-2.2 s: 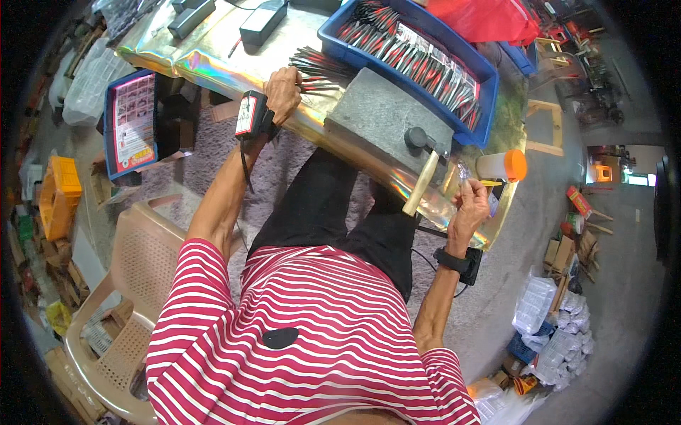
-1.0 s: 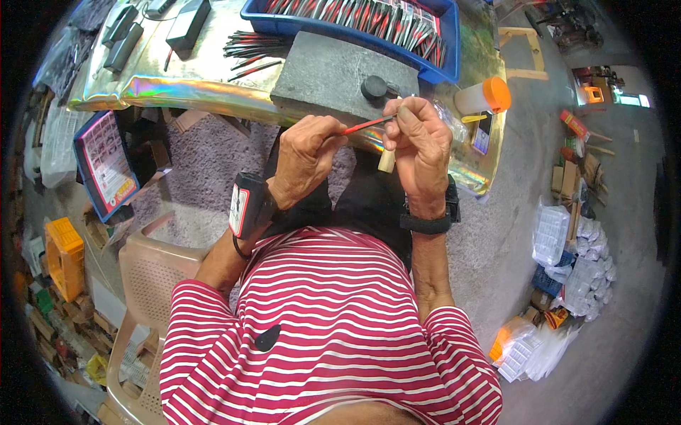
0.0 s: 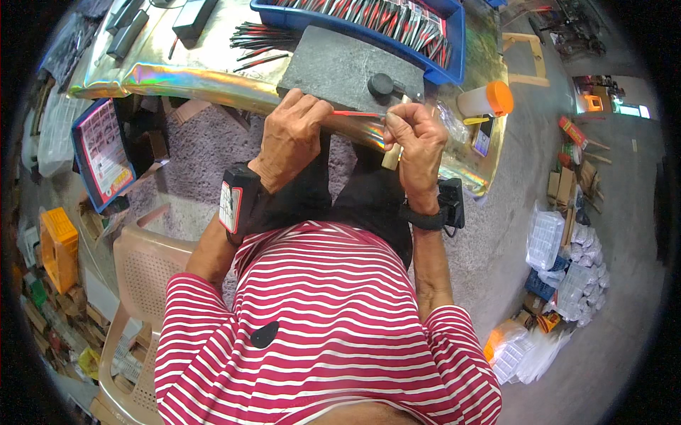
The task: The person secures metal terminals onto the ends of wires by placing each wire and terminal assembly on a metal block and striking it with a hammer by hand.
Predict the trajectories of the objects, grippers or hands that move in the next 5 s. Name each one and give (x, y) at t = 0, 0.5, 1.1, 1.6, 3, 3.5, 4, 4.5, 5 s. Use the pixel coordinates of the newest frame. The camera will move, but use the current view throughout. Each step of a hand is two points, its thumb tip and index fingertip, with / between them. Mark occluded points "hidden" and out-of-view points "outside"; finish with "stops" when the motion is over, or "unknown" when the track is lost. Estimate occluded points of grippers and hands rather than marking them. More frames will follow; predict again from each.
wooden-handled hammer: (393, 154) (393, 154) (393, 154) (393, 154) (393, 154) (393, 154) (409, 123) (473, 96) (480, 88)
red and black wire: (347, 114) (342, 103) (345, 92) (369, 71) (372, 62) (378, 64) (390, 76) (395, 77) (397, 74)
left hand: (321, 114)/(326, 110) (344, 107)/(345, 71) (370, 106)/(373, 105) (376, 84)/(378, 81) (378, 75)/(378, 74) (378, 78)/(380, 76) (377, 87)/(386, 81) (383, 84)/(389, 81) (383, 85)/(388, 79)
right hand: (393, 114)/(391, 116) (383, 119)/(377, 119) (385, 118)/(381, 119) (386, 105)/(377, 92) (411, 150)/(405, 144) (408, 143)/(397, 145) (405, 131)/(391, 132) (474, 125)/(470, 121) (477, 122)/(479, 114)

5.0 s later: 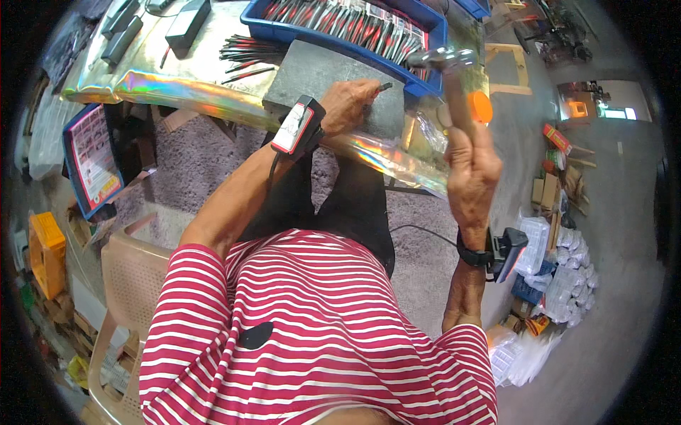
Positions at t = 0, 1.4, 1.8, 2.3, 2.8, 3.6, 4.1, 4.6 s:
wooden-handled hammer: (456, 101) (391, 130) stops
red and black wire: hidden hidden hidden (255, 74) (257, 74) (343, 119) (348, 131) (326, 123)
small clear plastic bag of metal terminals: (431, 133) (431, 133) (440, 144) (434, 139) stops
left hand: (366, 98)/(371, 92) (317, 25)/(316, 11) (326, 31)/(326, 15) (237, 43)/(235, 37) (239, 77)/(238, 73) (321, 118)/(326, 115) (342, 128)/(342, 125) (338, 122)/(348, 127)
right hand: (454, 133)/(457, 126) (401, 141)/(390, 158) (420, 140)/(418, 140) (417, 133)/(421, 137) (416, 135)/(419, 143) (425, 133)/(428, 127) (381, 144)/(377, 139) (369, 147)/(364, 141)

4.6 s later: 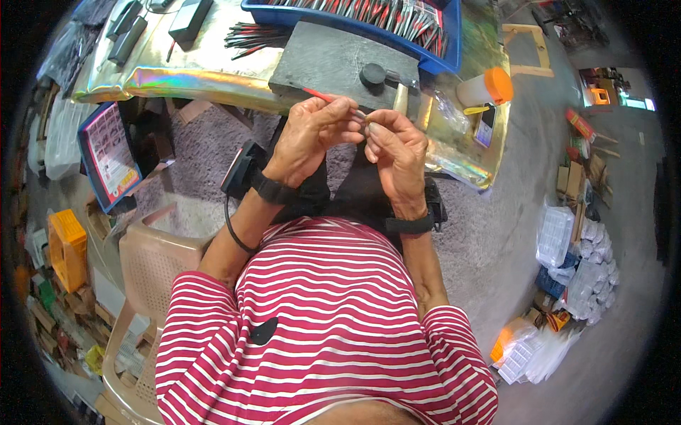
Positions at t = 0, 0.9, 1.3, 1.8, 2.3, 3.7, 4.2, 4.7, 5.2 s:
wooden-handled hammer: (401, 102) (401, 102) (401, 102) (401, 102) (401, 102) (445, 90) (445, 77) (462, 88) (403, 112)
red and black wire: (330, 101) (324, 98) (338, 83) (361, 50) (360, 51) (385, 66) (387, 65) (389, 67) (385, 42)
left hand: (342, 100)/(355, 105) (338, 102)/(349, 108) (355, 97)/(358, 100) (374, 64)/(373, 64) (372, 66)/(372, 65) (370, 75)/(378, 70) (376, 80)/(379, 75) (378, 75)/(380, 69) (383, 53)/(384, 44)
right hand: (377, 124)/(372, 118) (366, 124)/(366, 117) (368, 117)/(369, 107) (407, 115)/(407, 105) (420, 135)/(419, 128) (440, 112)/(433, 119) (446, 113)/(452, 108) (454, 112)/(460, 112) (407, 118)/(392, 128)

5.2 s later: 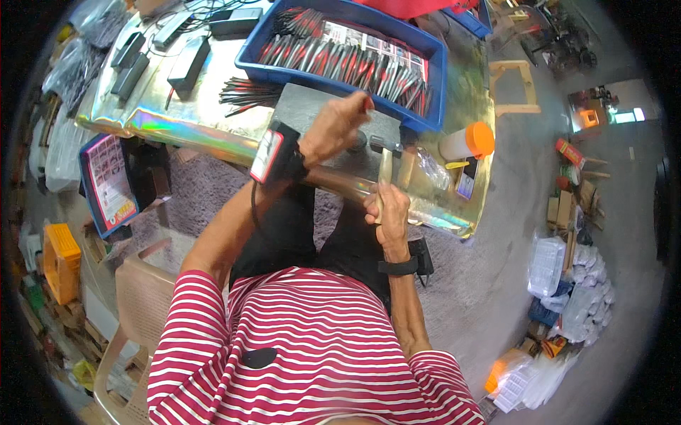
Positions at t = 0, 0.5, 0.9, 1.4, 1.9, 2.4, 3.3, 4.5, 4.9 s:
small clear plastic bag of metal terminals: (431, 168) (431, 168) (430, 165) (425, 158) (429, 164) (447, 180) (432, 170) stops
left hand: (367, 116)/(368, 107) (334, 58)/(332, 47) (333, 63)/(330, 49) (338, 64)/(330, 52) (337, 62)/(331, 53) (332, 61)/(332, 60) (331, 55)/(331, 41) (229, 132)/(234, 124) (241, 112)/(236, 106)
right hand: (389, 178)/(375, 188) (409, 177)/(395, 189) (432, 173)/(436, 167) (421, 167)/(430, 155) (431, 176)/(436, 159) (420, 163)/(422, 153) (428, 181)/(438, 165) (420, 179)/(422, 178) (425, 177)/(429, 178)

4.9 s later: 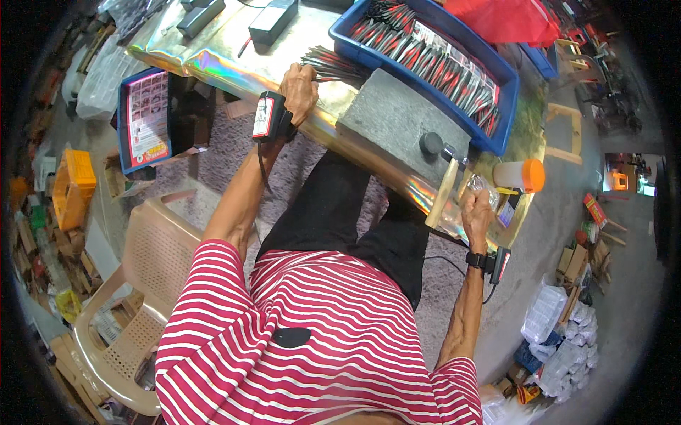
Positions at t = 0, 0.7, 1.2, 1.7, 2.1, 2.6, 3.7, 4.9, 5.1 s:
red and black wire: (322, 80) (319, 82) (388, 156) (399, 154) (397, 153) (401, 161) (414, 138) (426, 112) (426, 114)
left hand: (314, 82)/(311, 75) (302, 85)/(300, 80) (365, 157)/(367, 154) (404, 161)/(405, 149) (407, 160)/(412, 163) (406, 163)/(416, 166) (426, 160)/(427, 154) (430, 129)/(431, 127) (429, 130)/(431, 128)
right hand: (471, 196)/(474, 197) (479, 195)/(478, 190) (446, 169)/(443, 162) (430, 176)/(427, 172) (433, 181)/(430, 175) (431, 189)/(428, 179) (428, 178)/(431, 168) (442, 204)/(439, 199) (444, 203)/(436, 201)

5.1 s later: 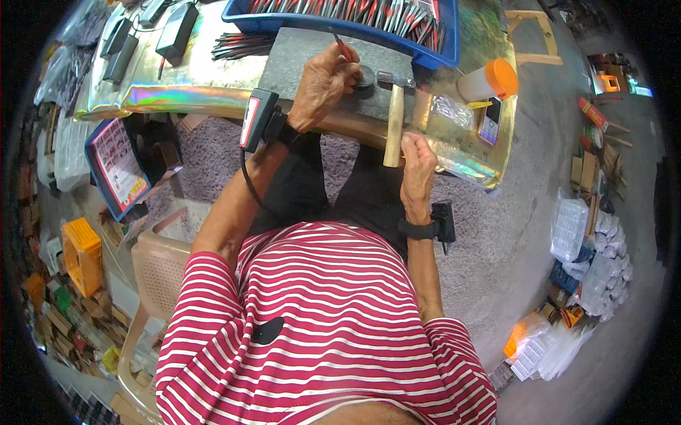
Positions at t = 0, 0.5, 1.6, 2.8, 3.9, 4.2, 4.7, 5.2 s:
wooden-handled hammer: (395, 118) (395, 118) (457, 87) (440, 85) (393, 115) stops
red and black wire: (345, 50) (358, 55) (375, 66) (376, 62) hidden hidden hidden hidden
left hand: (356, 65)/(357, 62) (359, 70)/(360, 64) (364, 74)/(368, 66) (367, 75)/(372, 66) (311, 6)/outside (319, 6)/outside (230, 32)/(228, 27) (206, 72)/(207, 69)
right hand: (407, 137)/(399, 138) (395, 131)/(387, 135) (450, 119)/(448, 119) (444, 116)/(452, 112) (419, 118)/(408, 136) (441, 124)/(441, 121) (440, 122)/(441, 118) (442, 118)/(443, 116)

